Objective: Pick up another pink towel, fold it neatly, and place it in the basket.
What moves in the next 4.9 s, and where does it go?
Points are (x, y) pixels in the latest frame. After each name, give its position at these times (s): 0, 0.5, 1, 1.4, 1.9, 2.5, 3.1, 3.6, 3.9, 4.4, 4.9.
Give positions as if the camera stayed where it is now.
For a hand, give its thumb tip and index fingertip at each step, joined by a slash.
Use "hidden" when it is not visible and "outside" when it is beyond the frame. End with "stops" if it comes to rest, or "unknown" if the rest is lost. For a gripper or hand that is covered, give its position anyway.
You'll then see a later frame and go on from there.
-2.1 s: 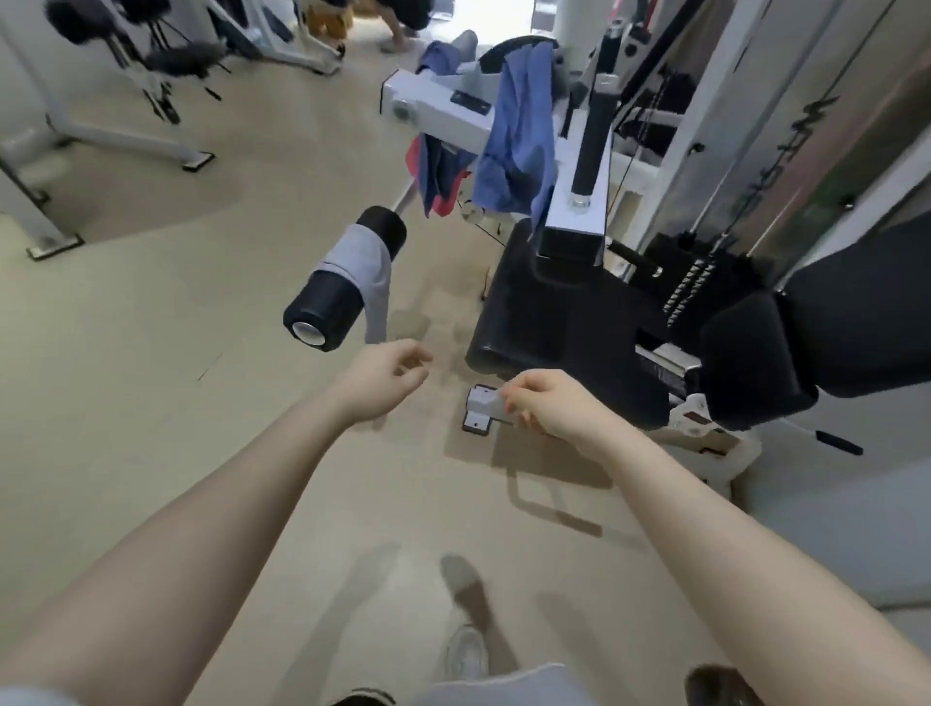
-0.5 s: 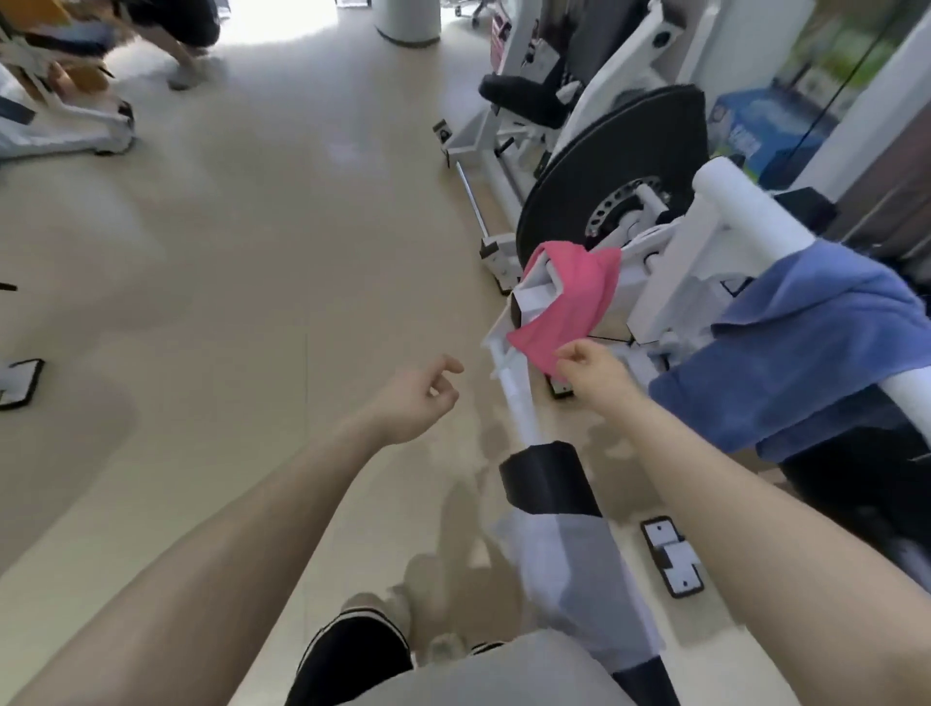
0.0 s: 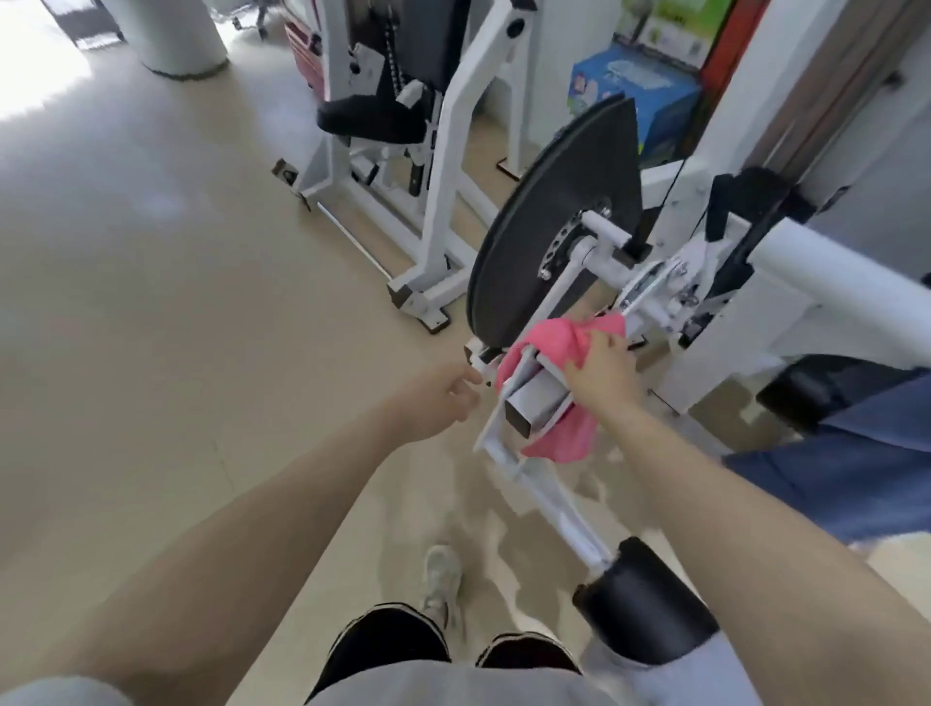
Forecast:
pink towel: (560, 371) (563, 375) (759, 546) outside hidden hidden hidden hidden hidden outside outside
left hand: (470, 394)/(480, 384) (499, 345)/(513, 340) (846, 482)/(891, 483) unknown
right hand: (569, 355)/(586, 333) (580, 371)/(576, 360) (859, 549)/(851, 535) unknown

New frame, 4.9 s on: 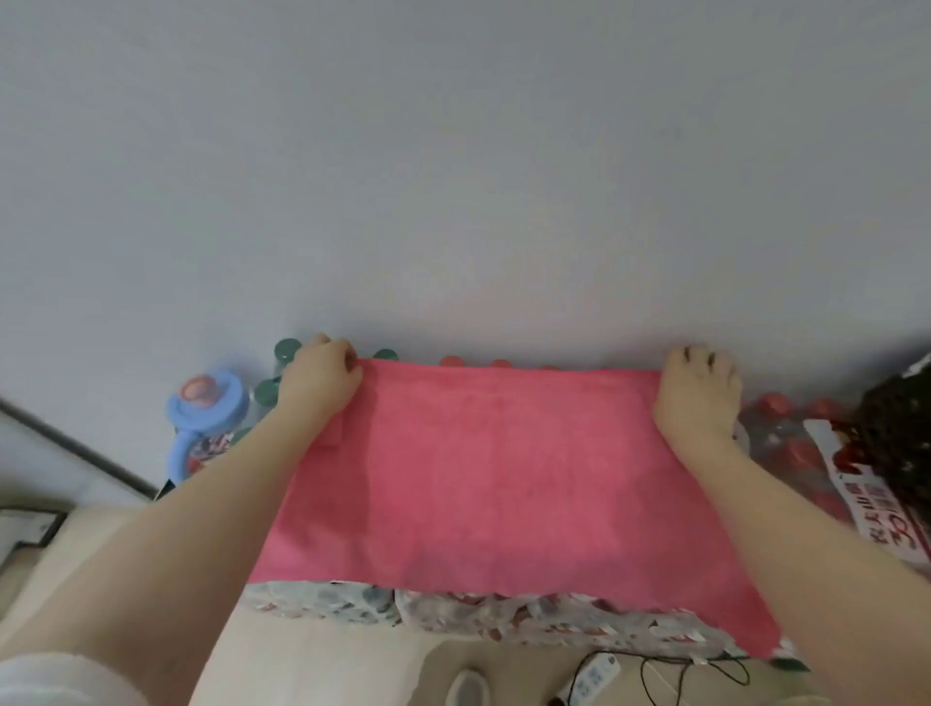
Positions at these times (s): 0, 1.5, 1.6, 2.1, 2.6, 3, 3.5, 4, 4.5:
pink towel: (502, 480) (443, 466) (448, 469) (480, 468) (497, 483) (475, 496) (475, 487) (407, 488) (375, 495)
left hand: (354, 367)/(350, 357) (573, 433)/(560, 387) (589, 437)/(565, 385) (577, 423)/(550, 366) (335, 509)/(311, 438) (374, 511)/(354, 446) (547, 600)/(544, 524) (250, 534)/(205, 497) (228, 547)/(232, 539)
right hand: (684, 396)/(685, 386) (693, 406)/(706, 425) (696, 406)/(715, 421) (683, 410)/(702, 380) (515, 539)/(531, 469) (675, 593)/(724, 555) (768, 602)/(751, 590) (425, 506)/(421, 505) (358, 513)/(354, 528)

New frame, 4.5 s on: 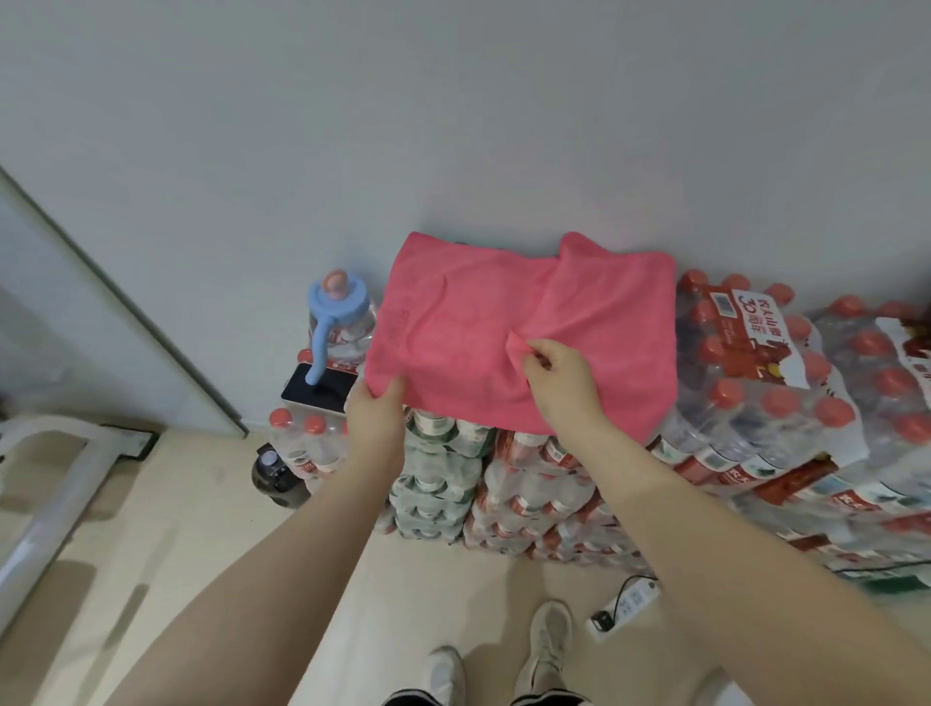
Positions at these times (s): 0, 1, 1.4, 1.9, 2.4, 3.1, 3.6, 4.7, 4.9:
pink towel: (524, 335) (587, 309) (606, 329) (627, 302) (606, 322) (625, 385) (711, 415) (663, 345) (672, 339)
left hand: (403, 374)/(399, 374) (569, 315)/(565, 332) (573, 239)/(583, 268) (559, 149)/(583, 171) (517, 88)/(557, 129) (598, 273)/(612, 244) (611, 282)/(602, 317) (595, 252)/(577, 226) (653, 348)/(631, 320)
right hand: (517, 340)/(508, 358) (570, 337)/(555, 308) (626, 355)/(620, 330) (773, 327)/(760, 305) (785, 342)/(751, 323) outside/(928, 387) outside (727, 286)/(732, 255) (677, 347)/(683, 309)

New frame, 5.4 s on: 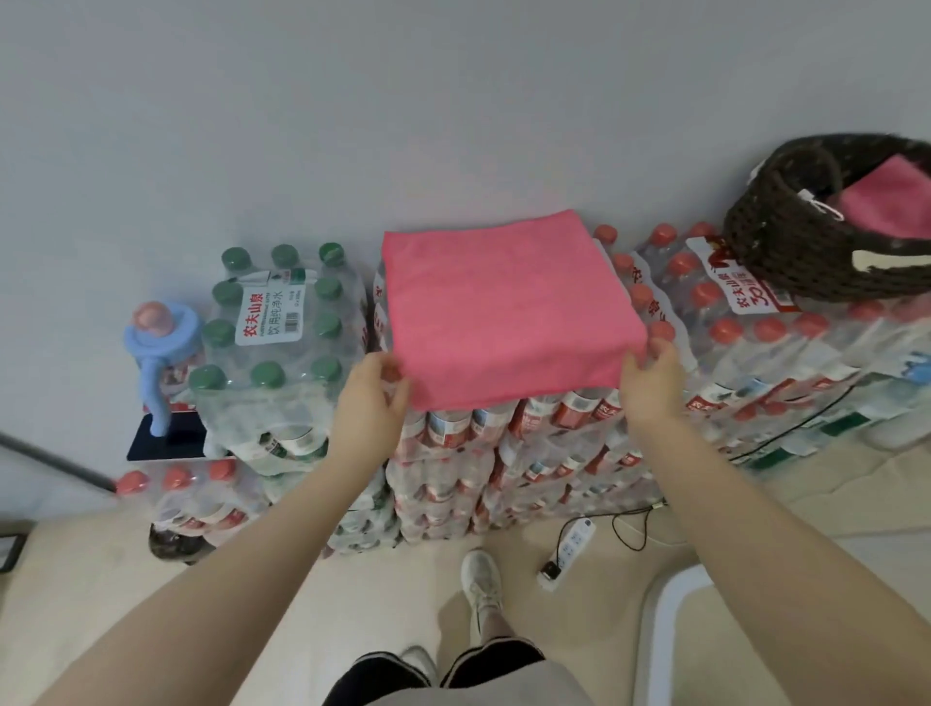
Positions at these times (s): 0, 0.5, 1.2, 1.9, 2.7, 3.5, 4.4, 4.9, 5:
pink towel: (506, 313) (511, 315) (521, 318) (561, 336) (513, 297) (497, 290) (509, 286) (595, 284) (617, 281)
left hand: (408, 374)/(401, 354) (430, 395)/(433, 400) (418, 397)/(429, 406) (420, 440)/(436, 392) (409, 246)/(405, 268) (411, 242)/(413, 232) (549, 287)/(519, 227) (639, 285)/(615, 243) (655, 292)/(629, 243)
right hand: (629, 345)/(639, 341) (626, 363)/(633, 356) (662, 377)/(660, 372) (707, 373)/(695, 354) (604, 244)/(602, 252) (569, 240)/(581, 214) (596, 267)/(617, 272) (673, 273)/(669, 274) (694, 264)/(686, 261)

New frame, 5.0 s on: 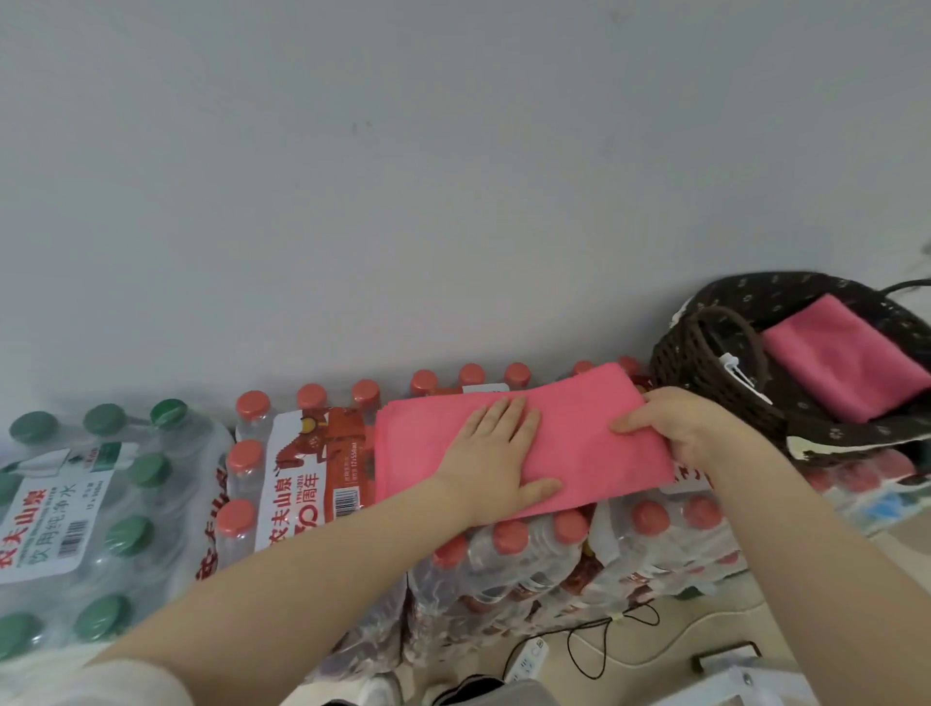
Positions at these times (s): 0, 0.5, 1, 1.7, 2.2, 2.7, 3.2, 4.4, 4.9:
pink towel: (524, 447) (523, 447) (479, 453) (483, 448) (457, 436) (432, 436) (446, 437) (493, 446) (488, 425)
left hand: (561, 476)/(537, 400) (526, 407)/(535, 385) (476, 406)/(495, 390) (433, 437)/(404, 434) (401, 412)/(387, 407) (367, 411)/(357, 415) (408, 391)/(402, 392) (486, 500)/(515, 386) (437, 429)/(501, 391)
right hand: (610, 432)/(605, 419) (567, 381)/(566, 341) (483, 444)/(488, 406) (496, 450)/(487, 380) (467, 424)/(468, 356) (469, 409)/(469, 344) (431, 412)/(443, 367) (496, 489)/(494, 456) (502, 474)/(504, 445)

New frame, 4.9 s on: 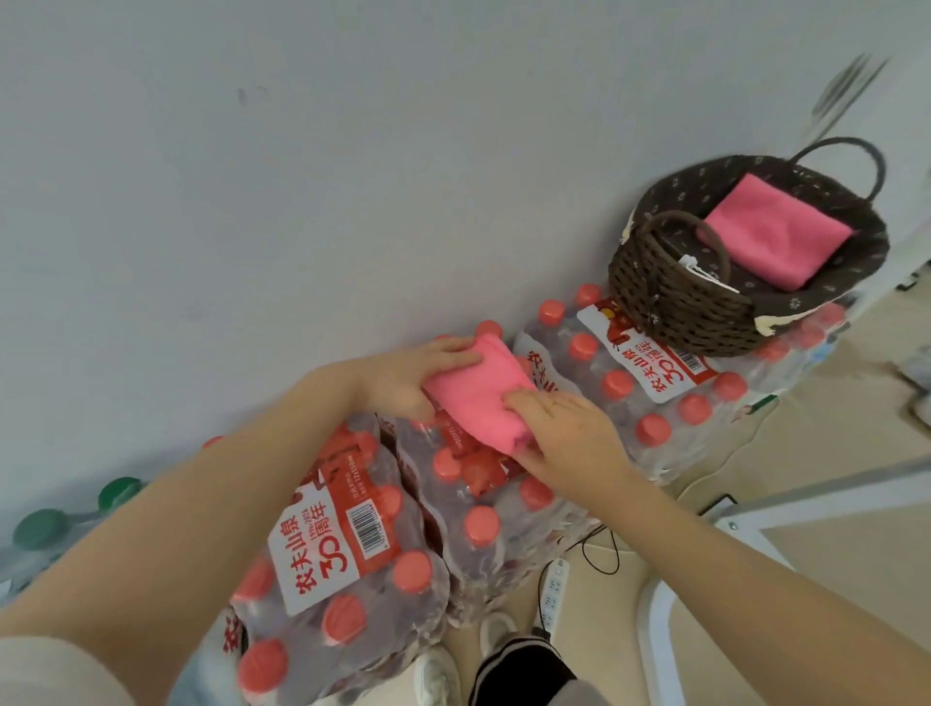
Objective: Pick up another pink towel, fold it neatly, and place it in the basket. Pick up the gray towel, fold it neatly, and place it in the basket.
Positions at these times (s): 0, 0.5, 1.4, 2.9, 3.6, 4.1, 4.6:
pink towel: (483, 393) (717, 208) (750, 242) hidden hidden hidden hidden
left hand: (434, 415)/(482, 355) (670, 163)/(672, 146) (740, 191)/(731, 182) unknown
right hand: (513, 437)/(504, 408) (764, 195)/(820, 142) (791, 230)/(777, 224) outside unknown

